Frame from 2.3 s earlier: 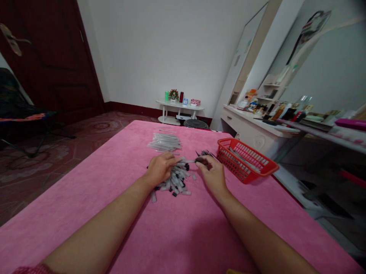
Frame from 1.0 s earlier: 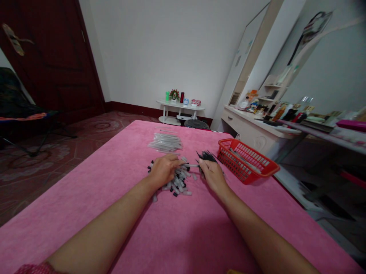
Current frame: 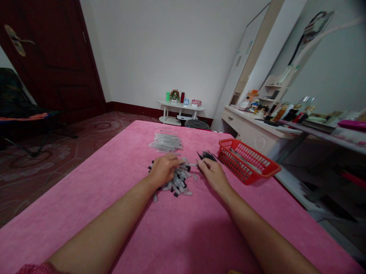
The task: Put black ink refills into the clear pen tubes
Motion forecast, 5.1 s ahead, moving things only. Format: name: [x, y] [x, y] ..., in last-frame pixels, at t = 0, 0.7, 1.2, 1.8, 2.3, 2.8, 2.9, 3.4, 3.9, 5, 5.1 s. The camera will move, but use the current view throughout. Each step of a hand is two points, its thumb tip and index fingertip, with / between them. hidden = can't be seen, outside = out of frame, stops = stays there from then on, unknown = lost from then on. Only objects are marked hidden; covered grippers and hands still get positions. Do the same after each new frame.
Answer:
clear pen tube: [181, 164] [181, 164] [182, 164] [164, 147] [171, 154] [175, 157] [176, 157] [179, 158] [183, 161] [244, 159] hidden
translucent pen cap: [188, 193] [188, 193] [188, 193] [188, 191] [193, 170] [192, 171] [192, 170] [195, 167] [196, 168] hidden hidden
left hand: [176, 165]/[184, 163] [176, 166]/[183, 163] [175, 164]/[183, 162] [171, 149]/[167, 146] [177, 151]/[174, 149] [180, 153]/[177, 151] [181, 153]/[177, 152] [183, 154]/[178, 154] [188, 157]/[180, 157] [160, 152]/[161, 149] [163, 155]/[165, 150]
right hand: [198, 162]/[201, 172] [197, 164]/[200, 172] [197, 163]/[200, 176] [194, 191]/[187, 188] [192, 168]/[194, 167] [192, 170]/[194, 169] [193, 169]/[193, 168] [195, 165]/[195, 166] [196, 167]/[196, 168] [251, 149]/[251, 146] [241, 147]/[239, 144]

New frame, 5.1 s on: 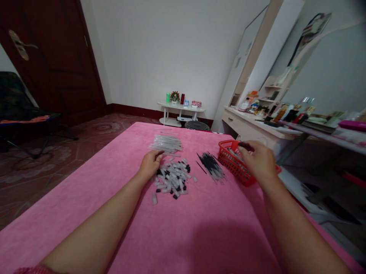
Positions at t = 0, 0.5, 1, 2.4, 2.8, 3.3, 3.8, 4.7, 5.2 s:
clear pen tube: hidden [166, 158] [169, 159] [171, 160] [176, 158] [168, 154] [170, 156] [177, 163] [179, 163]
black ink refill: hidden hidden hidden [198, 169] [198, 159] hidden hidden hidden hidden
left hand: [162, 157]/[165, 152] [165, 161]/[169, 158] [163, 160]/[166, 159] [170, 162]/[175, 161] [171, 160]/[176, 158] [166, 154]/[169, 152] [170, 158]/[173, 155] [174, 165]/[180, 164] [175, 166]/[181, 165]
right hand: [240, 149]/[238, 145] [199, 173]/[197, 171] [195, 175]/[196, 173] [199, 170]/[199, 170] [207, 157]/[203, 155] [194, 173]/[188, 168] [192, 173]/[188, 170] [194, 170]/[193, 167] [194, 171]/[192, 168]

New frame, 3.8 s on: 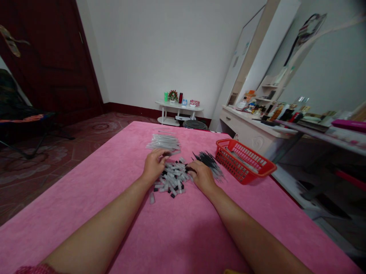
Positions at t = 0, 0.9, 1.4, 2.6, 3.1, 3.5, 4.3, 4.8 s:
clear pen tube: [168, 155] [175, 162] [176, 162] [177, 164] [177, 163] [177, 163] [177, 163] [160, 148]
left hand: [167, 156]/[171, 154] [172, 164]/[177, 163] [172, 164]/[178, 164] [174, 165]/[180, 164] [174, 165]/[179, 165] [175, 166]/[179, 165] [175, 166]/[180, 166] [167, 153]/[166, 149]
right hand: [189, 172]/[185, 168] [191, 169]/[190, 166] [191, 170]/[189, 167] [191, 167]/[191, 171] [192, 166]/[192, 173] [191, 168]/[191, 171] [192, 167]/[192, 173] [193, 176]/[197, 176]

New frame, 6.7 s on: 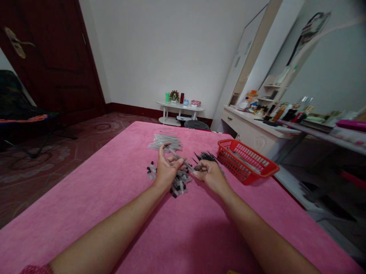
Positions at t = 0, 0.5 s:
clear pen tube: [180, 158] [209, 144]
right hand: [193, 172]/[197, 173] [214, 153]/[214, 156]

